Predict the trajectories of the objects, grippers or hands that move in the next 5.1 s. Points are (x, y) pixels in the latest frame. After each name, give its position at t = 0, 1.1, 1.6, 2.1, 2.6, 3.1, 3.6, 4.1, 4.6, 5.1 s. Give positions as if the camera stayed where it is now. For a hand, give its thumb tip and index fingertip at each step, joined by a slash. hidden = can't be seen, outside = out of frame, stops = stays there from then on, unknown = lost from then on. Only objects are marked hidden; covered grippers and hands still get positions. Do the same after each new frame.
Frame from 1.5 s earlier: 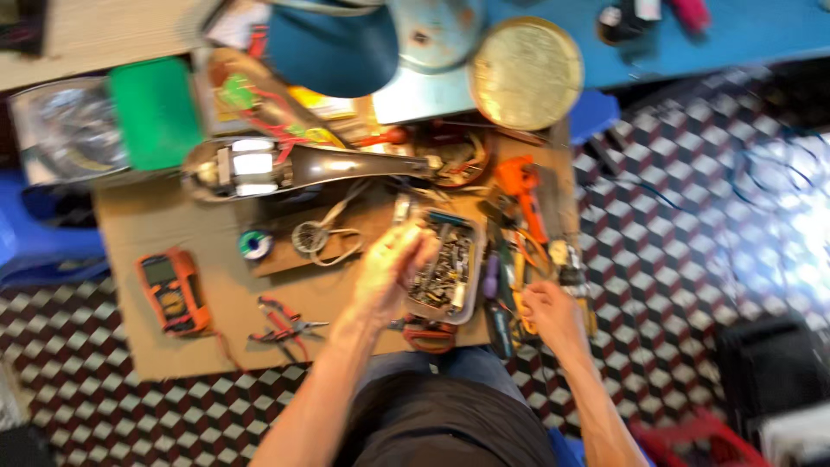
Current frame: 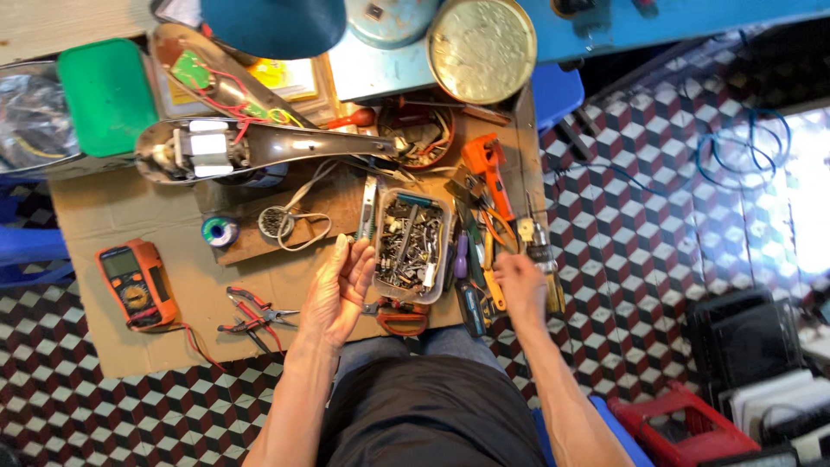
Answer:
purple-handled screwdriver: (462, 249) (258, 241) (229, 227) (240, 216) (251, 226) (246, 235) (227, 184) (240, 175) (247, 166) (217, 149)
small metal screw: hidden (196, 202) (166, 195) (174, 185) (183, 186) (187, 181) (173, 173) (162, 162) (158, 148) hidden
left hand: (339, 243)/(351, 244) (175, 203)/(198, 204) (149, 190)/(171, 195) (158, 179)/(179, 185) (169, 180)/(190, 186) (176, 182)/(193, 180) (162, 177)/(176, 175) (157, 168)/(174, 166) (122, 181)/(146, 185) (151, 148)/(155, 139)
right hand: (502, 245)/(496, 248) (254, 251)/(247, 231) (218, 231)/(218, 209) (227, 221)/(226, 204) (241, 222)/(242, 228) (229, 214)/(228, 224) (234, 195)/(250, 172) (249, 179)/(265, 160) (256, 168)/(269, 147) (220, 153)/(234, 132)

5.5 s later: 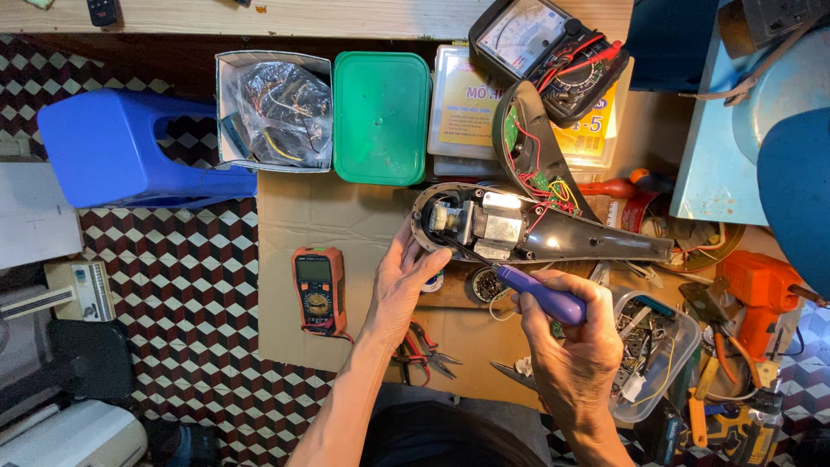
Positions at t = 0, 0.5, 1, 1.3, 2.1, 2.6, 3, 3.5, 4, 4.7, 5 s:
purple-handled screwdriver: (514, 278) (513, 278) (492, 284) (475, 285) (469, 287) (468, 284) (475, 280) (482, 272) (487, 266) (508, 256) (500, 257)
left hand: (444, 256)/(422, 211) (448, 258)/(424, 213) (447, 259)/(426, 212) (448, 259)/(425, 212) (447, 262)/(425, 212) (447, 266)/(425, 216) (447, 266)/(424, 215) (450, 266)/(432, 220) (463, 260)/(442, 214) stops
right hand: (525, 303)/(552, 280) (518, 299)/(545, 277) (488, 303)/(505, 282) (460, 301)/(483, 275) (461, 302)/(461, 262) (454, 295)/(474, 277) (452, 277)/(485, 265) (476, 299)/(476, 286) (499, 281)/(511, 273) (512, 276)/(523, 275) (516, 281)/(523, 263)

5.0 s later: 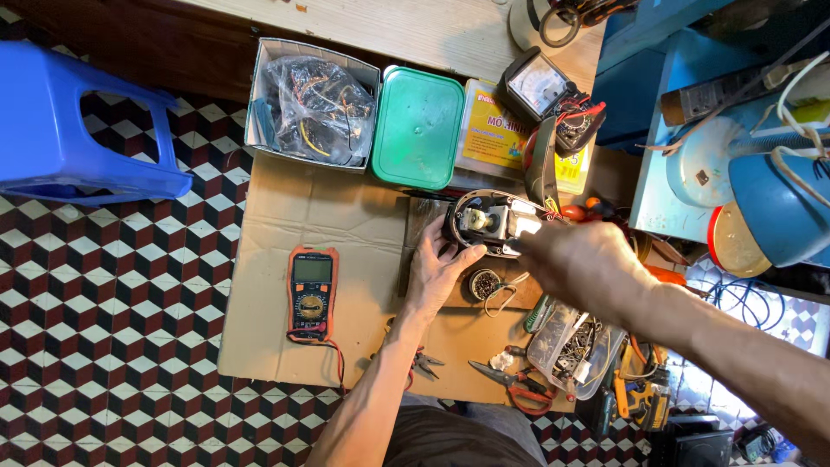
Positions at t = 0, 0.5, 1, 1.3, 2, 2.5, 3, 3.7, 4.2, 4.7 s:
purple-handled screwdriver: (515, 244) (515, 239) (509, 239) (522, 241) (516, 245) hidden hidden (539, 252) (536, 255) (535, 258)
opened handheld massager with exposed motor: (525, 226) (526, 223) (523, 225) (523, 226) (537, 229) (538, 229) (541, 232) stops
right hand: (530, 262)/(533, 249) (519, 252)/(534, 249) (517, 247)/(534, 247) (539, 267)/(533, 233) (512, 254)/(530, 235) (523, 264)/(541, 239) (537, 262)/(542, 249) (541, 274)/(557, 241) (528, 275)/(553, 258) (533, 284)/(545, 264)

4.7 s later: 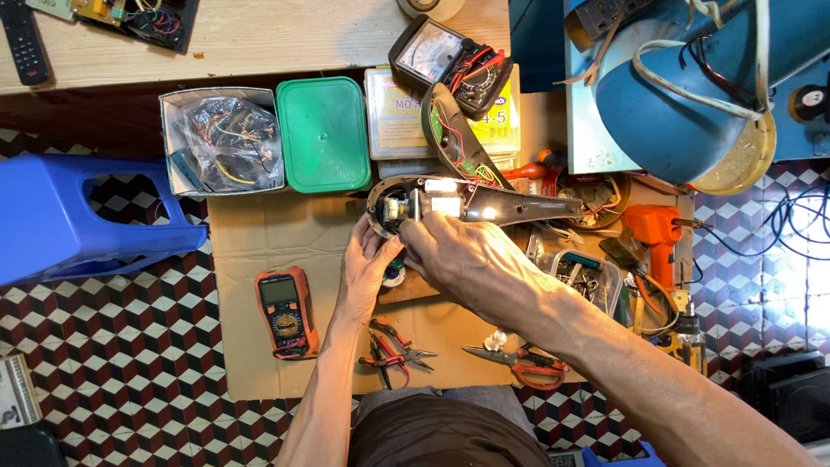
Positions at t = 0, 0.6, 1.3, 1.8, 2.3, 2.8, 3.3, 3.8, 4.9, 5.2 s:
purple-handled screwdriver: (409, 234) (408, 237) (409, 233) (410, 234) (412, 232) (408, 233) (413, 238) (415, 239) (453, 190) (453, 192)
right hand: (414, 262)/(421, 238) (396, 258)/(429, 236) (392, 250)/(424, 226) (416, 262)/(421, 234) (401, 252)/(428, 230) (406, 262)/(405, 217) (411, 271)/(418, 236) (406, 271)/(424, 244) (470, 209)/(485, 176) (465, 211)/(483, 179)

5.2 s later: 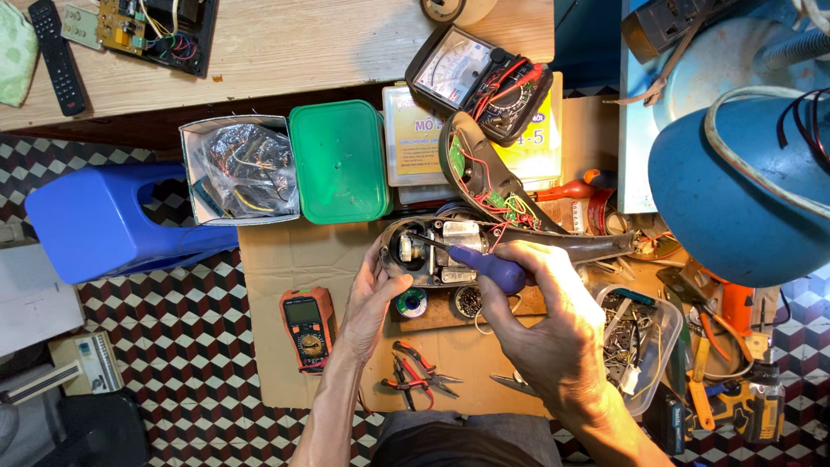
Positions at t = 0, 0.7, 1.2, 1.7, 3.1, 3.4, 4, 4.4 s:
purple-handled screwdriver: (469, 257) (457, 253) (436, 249) (432, 257) (437, 250) (439, 248) (473, 277) (452, 282)
left hand: (407, 278)/(388, 235) (406, 279)/(391, 237) (407, 279)/(394, 237) (408, 256)/(401, 228) (417, 262)/(401, 227) (417, 261)/(400, 226) (383, 248)/(395, 219) (378, 249)/(384, 218)
right hand: (485, 279)/(506, 245) (462, 279)/(473, 241) (467, 299)/(442, 257) (479, 303)/(437, 273) (440, 285)/(444, 246) (443, 282)/(447, 245) (485, 302)/(494, 264) (469, 300)/(481, 266)

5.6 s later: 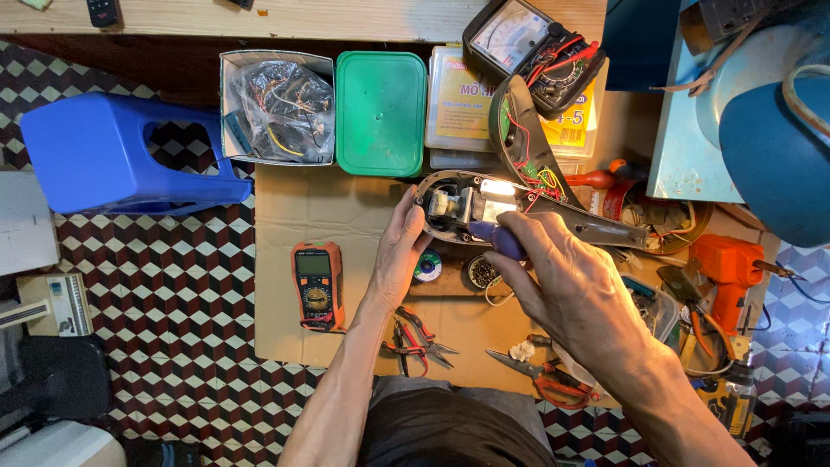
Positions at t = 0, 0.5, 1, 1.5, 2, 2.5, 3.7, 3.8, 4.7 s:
purple-handled screwdriver: (488, 232) (488, 237) (508, 234) (502, 235) (484, 233) (477, 240) (467, 241) (470, 241) (508, 226)
right hand: (493, 268)/(505, 222) (483, 266)/(503, 224) (485, 239)/(517, 217) (483, 240)/(518, 237) (486, 247)/(498, 214) (478, 249)/(472, 209) (470, 258)/(465, 219) (476, 251)/(467, 222) (487, 222)/(515, 208)

